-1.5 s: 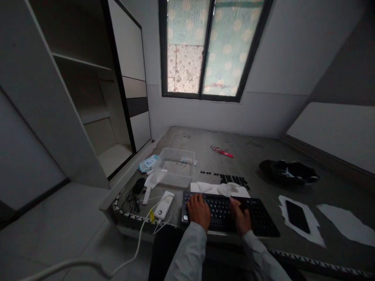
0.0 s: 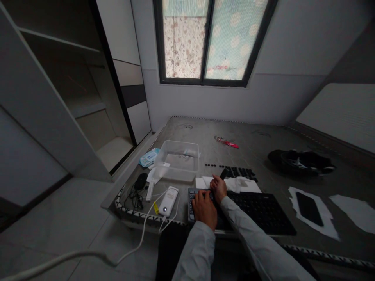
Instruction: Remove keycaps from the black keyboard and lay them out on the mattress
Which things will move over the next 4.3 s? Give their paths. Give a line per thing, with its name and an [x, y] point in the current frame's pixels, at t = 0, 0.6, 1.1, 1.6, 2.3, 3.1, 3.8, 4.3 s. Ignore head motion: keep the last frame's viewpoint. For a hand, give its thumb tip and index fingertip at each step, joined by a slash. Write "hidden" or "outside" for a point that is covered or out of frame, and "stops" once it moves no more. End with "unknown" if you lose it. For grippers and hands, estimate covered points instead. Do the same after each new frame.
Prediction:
black keycap prying tool: [221, 178] [222, 188] [246, 208] [272, 262] [261, 262] [262, 260] stops
small black keycap: hidden hidden hidden [217, 205] [241, 246] [243, 246] [247, 247] [247, 248]
left hand: [209, 199]/[210, 192] [208, 194]/[211, 193] [210, 196]/[212, 192] [220, 204]/[220, 200] [244, 252]/[247, 247] [245, 252]/[245, 246] [245, 250]/[244, 244] [244, 248]/[246, 246]
right hand: [213, 173]/[218, 185] [213, 183]/[215, 193] [234, 197]/[237, 206] [261, 250]/[261, 254] [255, 253]/[249, 246] [253, 259]/[246, 247] [252, 254]/[246, 245] [252, 253]/[246, 246]

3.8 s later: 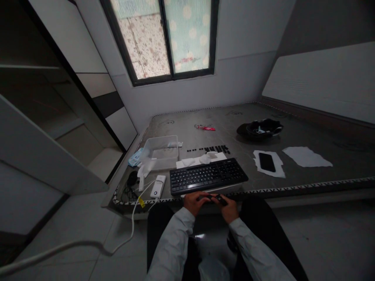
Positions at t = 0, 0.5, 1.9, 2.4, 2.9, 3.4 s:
small black keycap: [210, 197] [210, 197] [210, 197] [208, 197] [210, 197] [206, 188]
left hand: [208, 198]/[208, 196] [208, 198]/[209, 197] [209, 198]/[209, 197] [209, 198]/[209, 197] [210, 197]/[211, 195] [207, 188]/[210, 188]
right hand: [212, 199]/[211, 196] [212, 199]/[211, 197] [213, 199]/[211, 197] [212, 200]/[211, 198] [214, 200]/[213, 197] [221, 202]/[215, 196]

